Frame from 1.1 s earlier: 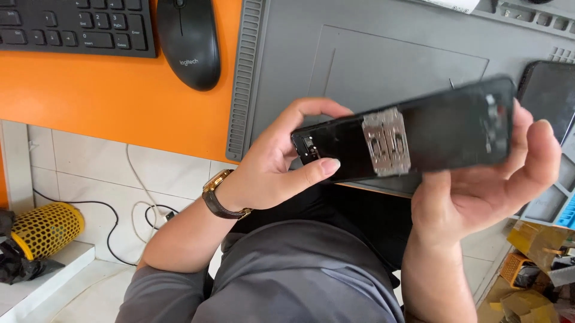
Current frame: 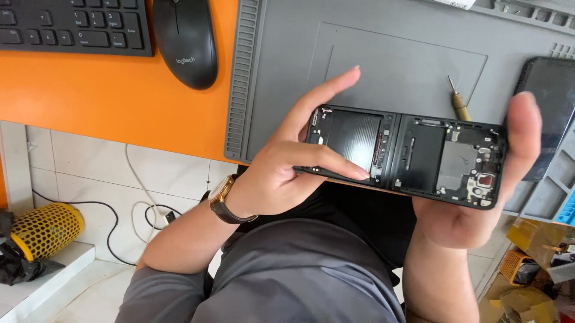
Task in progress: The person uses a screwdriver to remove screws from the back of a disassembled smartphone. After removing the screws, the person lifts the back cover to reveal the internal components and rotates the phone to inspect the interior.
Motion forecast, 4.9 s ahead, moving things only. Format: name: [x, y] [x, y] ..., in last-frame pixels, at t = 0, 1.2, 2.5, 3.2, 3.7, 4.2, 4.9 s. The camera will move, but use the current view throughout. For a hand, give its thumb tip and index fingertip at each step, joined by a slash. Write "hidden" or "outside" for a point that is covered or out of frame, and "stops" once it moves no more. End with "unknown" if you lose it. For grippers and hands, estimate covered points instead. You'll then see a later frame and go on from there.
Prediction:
black disassembled flip phone: [402, 154] [414, 121] [408, 140] [387, 172] [316, 139] [332, 158] [337, 173]
left hand: [321, 157]/[364, 177] [345, 170]/[366, 124] [344, 170]/[363, 128] [349, 243]/[370, 116] [304, 172]/[343, 79] [304, 159]/[367, 110] [318, 178]/[370, 117]
right hand: [475, 176]/[528, 106] [434, 151]/[494, 103] [425, 199]/[461, 124] [409, 189]/[467, 140] [323, 188]/[325, 154] [342, 161]/[361, 141] [336, 189]/[369, 132]

